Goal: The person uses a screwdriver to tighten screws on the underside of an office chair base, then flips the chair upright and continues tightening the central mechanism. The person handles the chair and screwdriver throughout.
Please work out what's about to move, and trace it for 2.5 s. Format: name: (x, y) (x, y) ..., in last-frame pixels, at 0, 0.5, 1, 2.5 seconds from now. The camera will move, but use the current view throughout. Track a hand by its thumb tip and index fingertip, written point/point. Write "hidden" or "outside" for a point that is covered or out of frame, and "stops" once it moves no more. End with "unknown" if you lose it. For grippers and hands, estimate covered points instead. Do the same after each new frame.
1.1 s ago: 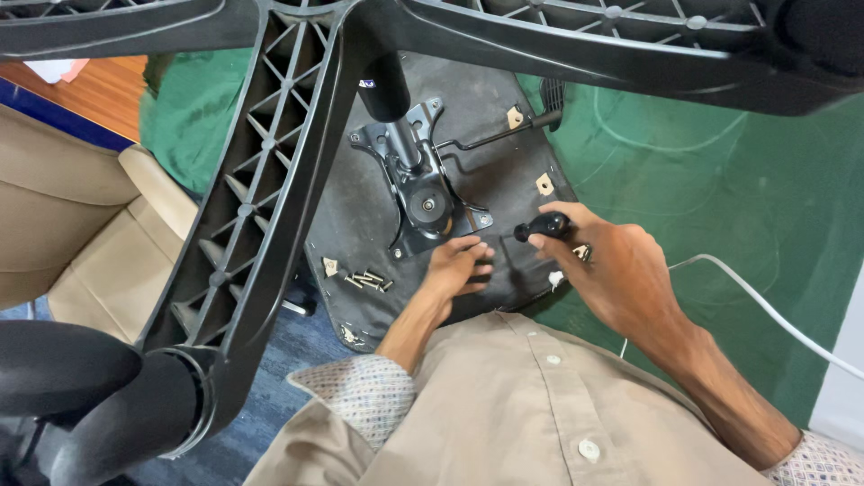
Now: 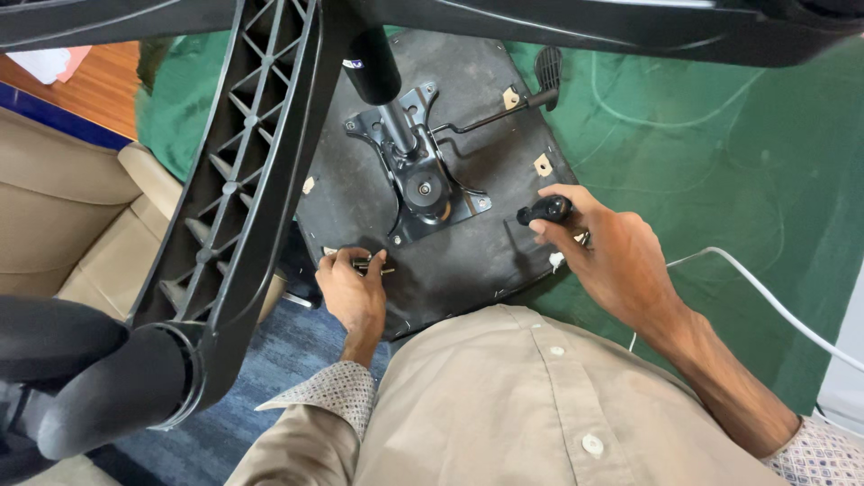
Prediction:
black electric screwdriver: (547, 209) (596, 193) (651, 181) (604, 212)
small metal screw: hidden (485, 226) (551, 221) hidden
left hand: (383, 253)/(365, 255) (490, 231)/(483, 219) (549, 227)/(551, 214) (405, 195)/(461, 203)
right hand: (538, 228)/(546, 195) (579, 204)/(599, 178) (636, 186)/(657, 171) (570, 211)/(588, 241)

